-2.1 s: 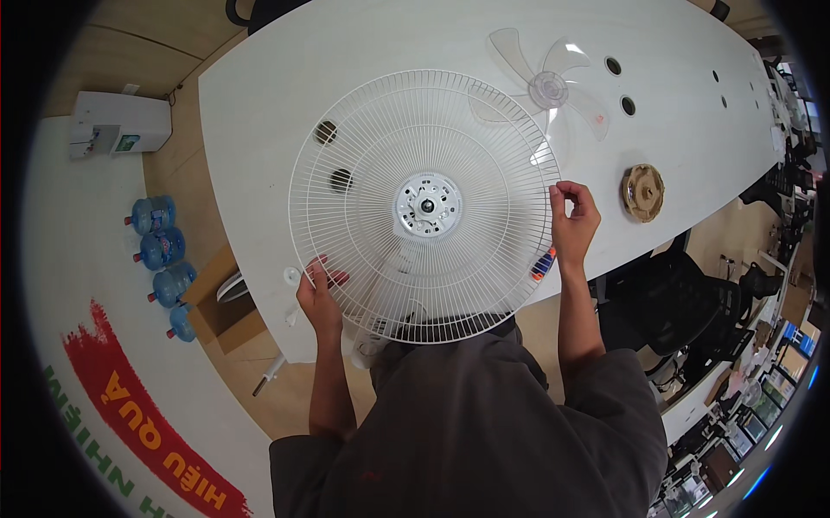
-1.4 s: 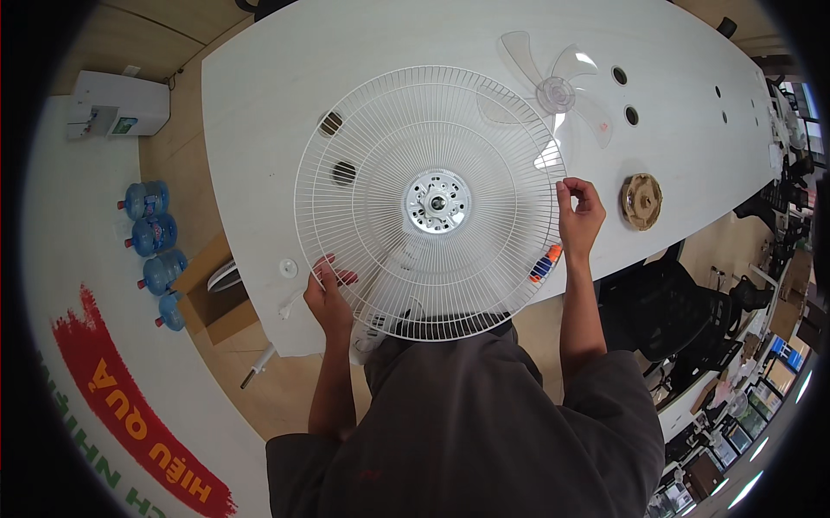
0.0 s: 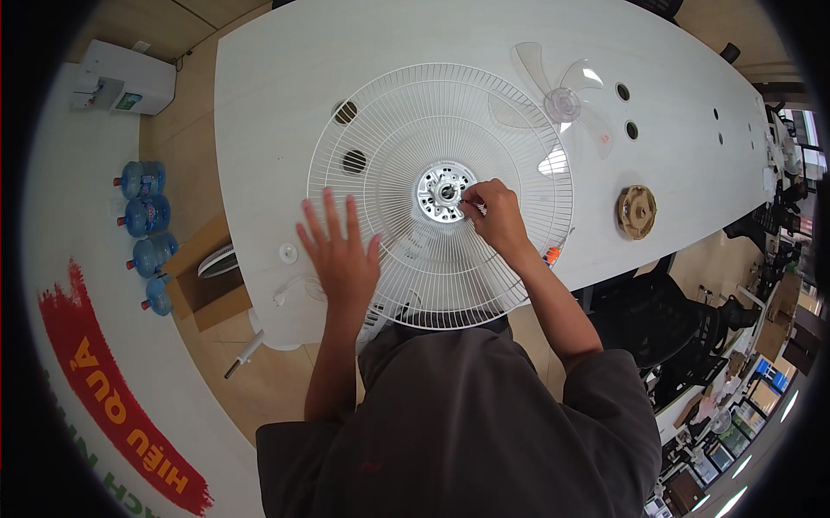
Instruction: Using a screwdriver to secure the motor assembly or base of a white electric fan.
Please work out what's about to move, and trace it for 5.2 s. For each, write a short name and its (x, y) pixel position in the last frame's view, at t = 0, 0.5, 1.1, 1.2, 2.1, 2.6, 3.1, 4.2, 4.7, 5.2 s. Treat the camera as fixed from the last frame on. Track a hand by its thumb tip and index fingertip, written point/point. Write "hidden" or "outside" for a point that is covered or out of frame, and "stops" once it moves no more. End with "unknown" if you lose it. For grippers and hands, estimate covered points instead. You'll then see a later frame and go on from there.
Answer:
orange and blue screwdriver: (552, 255) (552, 255) (552, 255) (552, 255) (600, 228) (506, 205) (502, 204) (495, 203) (490, 205) (493, 196)
left hand: (368, 232)/(339, 197) (449, 229)/(425, 180) stops
right hand: (464, 208)/(466, 197) (464, 210)/(467, 200) (519, 208)/(525, 203) (581, 211)/(585, 210) (614, 249)/(627, 233) (529, 222)/(528, 200) (526, 219)/(524, 197) (508, 215)/(518, 193) (484, 222)/(504, 179) (483, 206)/(507, 174)

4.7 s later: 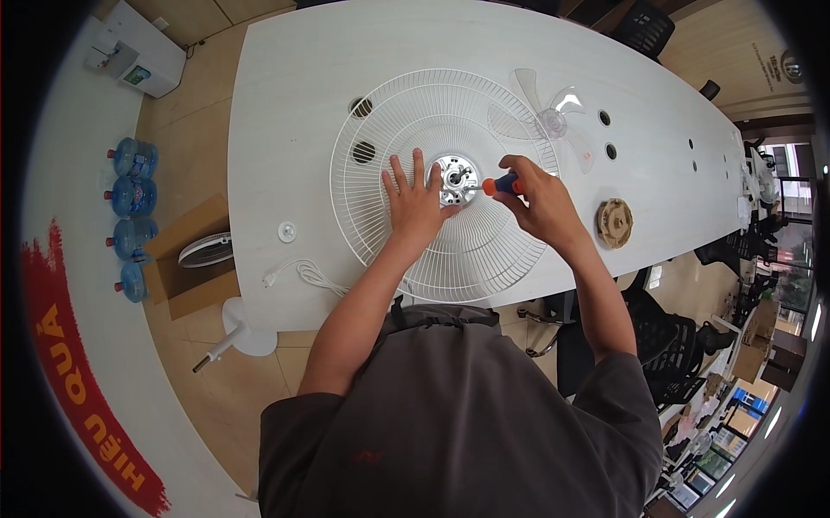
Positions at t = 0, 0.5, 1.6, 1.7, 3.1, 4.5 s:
right hand: (490, 197)/(509, 163) (489, 186)/(509, 164) (498, 178)/(509, 161) (495, 174)/(506, 155) (491, 184)/(512, 159) (502, 192)/(516, 168)

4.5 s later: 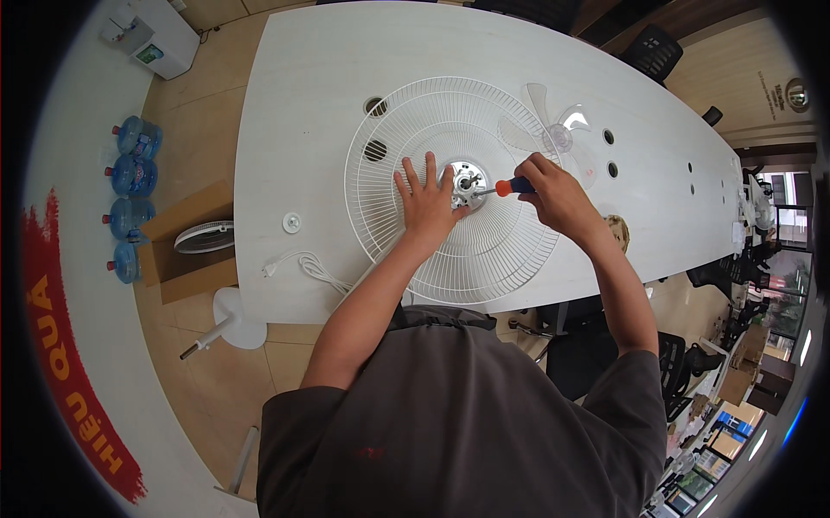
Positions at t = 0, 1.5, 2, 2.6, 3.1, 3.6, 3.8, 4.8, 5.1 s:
right hand: (510, 199)/(526, 177) (501, 188)/(522, 162) (501, 196)/(519, 166) (509, 184)/(522, 167) (503, 183)/(518, 157) (503, 184)/(513, 159) (512, 183)/(521, 158) (510, 199)/(514, 180) (503, 187)/(516, 157)

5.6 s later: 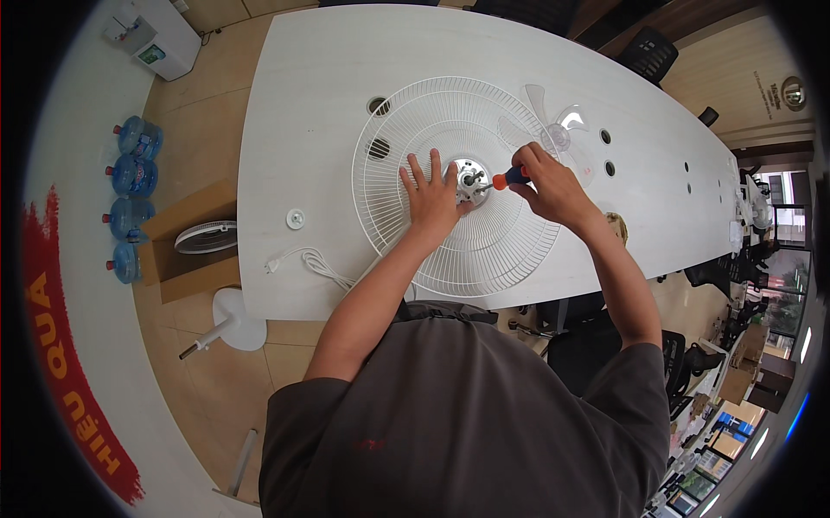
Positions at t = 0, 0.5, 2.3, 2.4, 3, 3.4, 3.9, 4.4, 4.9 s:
right hand: (503, 187)/(520, 162) (517, 179)/(526, 165) (514, 181)/(510, 168) (514, 184)/(506, 174) (505, 190)/(515, 181) (501, 185)/(520, 175) (515, 191)/(505, 178) stops

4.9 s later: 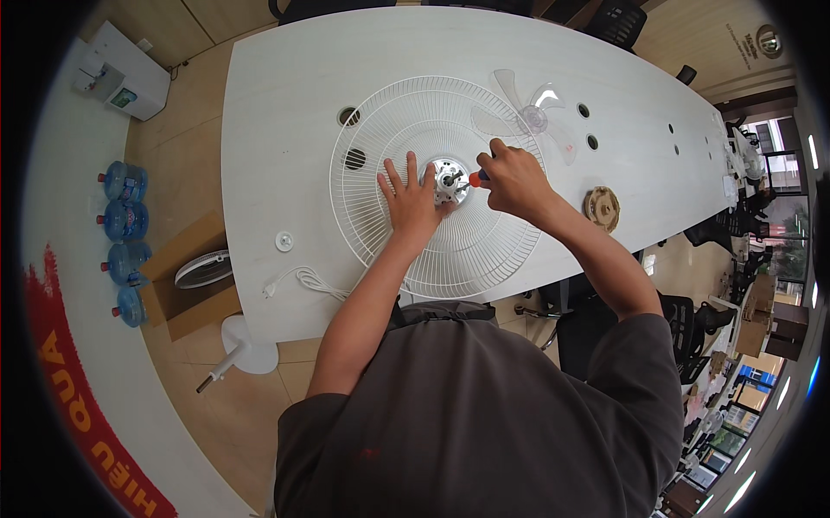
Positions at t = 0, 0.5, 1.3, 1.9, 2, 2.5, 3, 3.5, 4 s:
orange and blue screwdriver: (477, 179) (505, 171) (539, 233) stops
round brown parts tray: (600, 210) (600, 210) (600, 210) (600, 210) (600, 210) (600, 210) (581, 213) (584, 208) (586, 206)
white wire fan grille: (445, 183) (441, 180) (423, 180) (413, 185) stops
left hand: (451, 207)/(430, 166) (448, 204)/(422, 165) (427, 206)/(402, 166) (415, 211)/(394, 171) stops
right hand: (492, 185)/(489, 170) (516, 180)/(520, 165) (525, 238)/(532, 242) (586, 213)/(587, 207) (583, 211)/(582, 205) (572, 215)/(572, 212) (577, 232)/(577, 239) (586, 224)/(588, 230) (582, 223)/(590, 228)

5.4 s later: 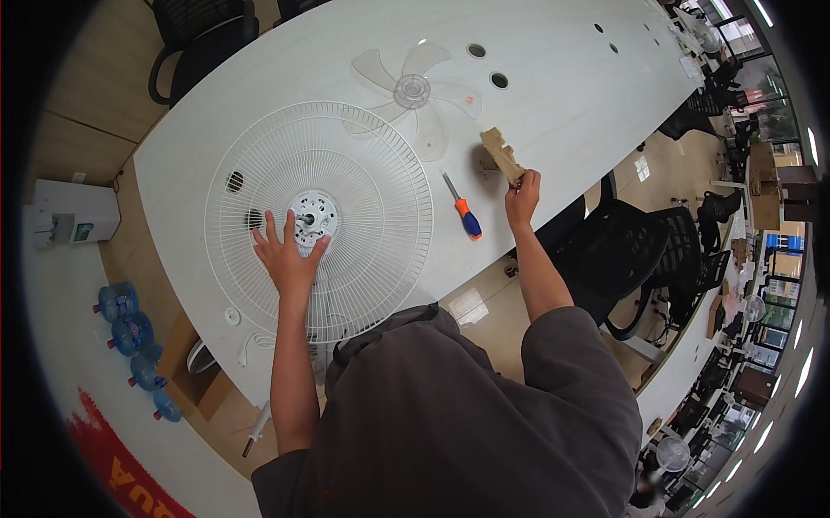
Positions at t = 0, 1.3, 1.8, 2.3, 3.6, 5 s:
round brown parts tray: (502, 157) (562, 146) stops
small metal screw: hidden (506, 179) (507, 171) (510, 175) (327, 223) (337, 213)
right hand: (516, 184)/(520, 171) (506, 176)/(511, 173) (508, 170)/(510, 170) (512, 172)/(513, 171) (335, 229)/(328, 223) (344, 226)/(343, 217)

